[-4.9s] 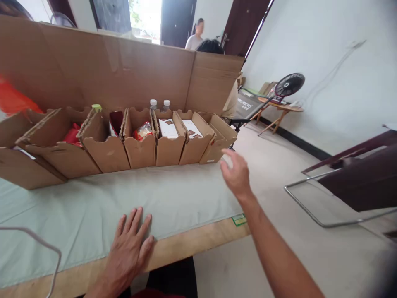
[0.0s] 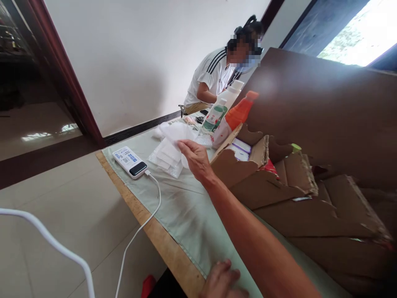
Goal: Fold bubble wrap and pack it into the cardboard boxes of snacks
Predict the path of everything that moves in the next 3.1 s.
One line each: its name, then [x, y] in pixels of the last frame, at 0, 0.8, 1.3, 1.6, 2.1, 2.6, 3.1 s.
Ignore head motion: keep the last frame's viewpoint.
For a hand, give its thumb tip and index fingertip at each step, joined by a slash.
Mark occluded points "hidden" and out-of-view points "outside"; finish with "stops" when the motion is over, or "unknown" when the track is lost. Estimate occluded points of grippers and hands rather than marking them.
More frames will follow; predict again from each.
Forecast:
short bubble wrap sheet: [179, 142] [188, 157] outside outside outside outside outside
long bubble wrap strip: [167, 132] [177, 201] [173, 206] stops
left hand: [238, 297]/[236, 276] [178, 223]/[166, 203] outside outside outside outside outside
right hand: [177, 145]/[170, 147] [197, 186]/[187, 179] outside outside outside outside outside

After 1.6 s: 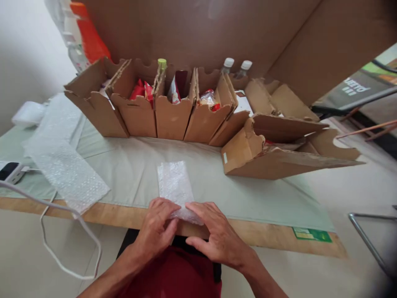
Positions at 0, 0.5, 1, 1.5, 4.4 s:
cardboard box of red snack bags: [282, 151] [282, 151] [282, 151] [282, 151] [238, 188]
short bubble wrap sheet: [177, 190] [175, 185] [173, 190] [177, 184] [211, 188]
left hand: [173, 216]/[182, 208] [169, 199]/[170, 189] [167, 205]/[171, 196] [160, 200]/[155, 187] [214, 194]/[199, 174]
right hand: [190, 227]/[183, 207] [196, 209]/[188, 199] [186, 204]/[177, 198] [182, 190]/[178, 182] unknown

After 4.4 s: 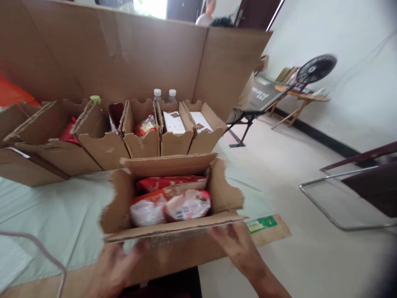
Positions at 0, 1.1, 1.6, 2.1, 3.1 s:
cardboard box of red snack bags: [174, 203] [223, 195] [248, 186] [249, 161] [244, 154]
short bubble wrap sheet: [148, 212] [219, 209] [245, 201] [260, 178] [253, 169]
left hand: [146, 219]/[137, 200] outside/[206, 230] [177, 246]/[190, 231] [163, 236]/[171, 219] [246, 217]/[234, 176]

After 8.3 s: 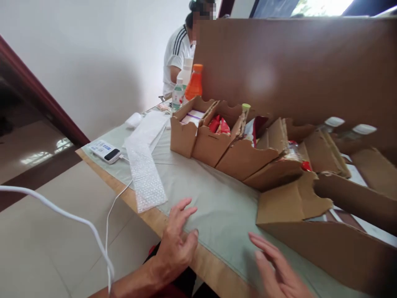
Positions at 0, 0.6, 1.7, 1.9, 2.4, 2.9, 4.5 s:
long bubble wrap strip: [145, 174] [148, 176] [197, 254] [196, 263] [202, 221] [199, 224] [208, 256]
left hand: [191, 231]/[198, 211] [137, 223]/[143, 217] [209, 241]/[216, 225] [198, 244]/[206, 226] [187, 233]/[193, 212] [192, 266]/[201, 249] [215, 250]/[205, 227]

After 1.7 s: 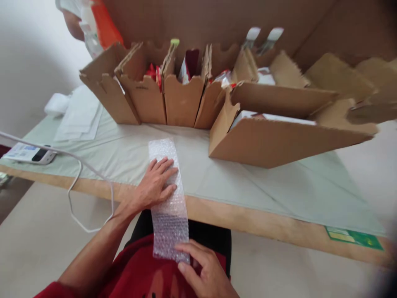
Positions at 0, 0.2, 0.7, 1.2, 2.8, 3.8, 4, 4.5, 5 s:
long bubble wrap strip: [167, 199] [162, 204] [166, 173] [160, 175] [171, 195] [268, 109] [245, 117] hidden hidden
left hand: [173, 185]/[177, 170] [152, 189]/[161, 173] [150, 187]/[151, 168] [154, 207]/[157, 191] [164, 186]/[163, 175] [188, 193]/[194, 189] [188, 192]/[194, 189] [192, 195]/[195, 193] [252, 152]/[233, 120]
right hand: [183, 267]/[172, 254] [175, 267]/[166, 246] [180, 202]/[180, 181] [175, 199]/[165, 195] [184, 195]/[188, 183] [275, 98]/[279, 101] [251, 109]/[248, 114] [311, 70]/[296, 71] [305, 152]/[310, 139]

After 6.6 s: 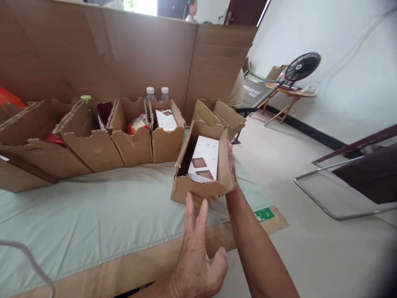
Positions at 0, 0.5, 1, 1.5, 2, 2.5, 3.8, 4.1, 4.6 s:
cardboard box with white carton: [203, 163] [210, 157] [203, 135] [194, 122] stops
cardboard box with white carton: [167, 130] [167, 130] [167, 130] [167, 130] [165, 130] [165, 193] [162, 161] [169, 162] [97, 175]
left hand: [214, 251]/[203, 199] [228, 234]/[217, 190] [232, 179]/[217, 155] [190, 231]/[196, 212] [126, 248]/[132, 237] [120, 269]/[127, 254] [144, 197]/[138, 179] [149, 196]/[146, 179] [27, 258]/[25, 238]

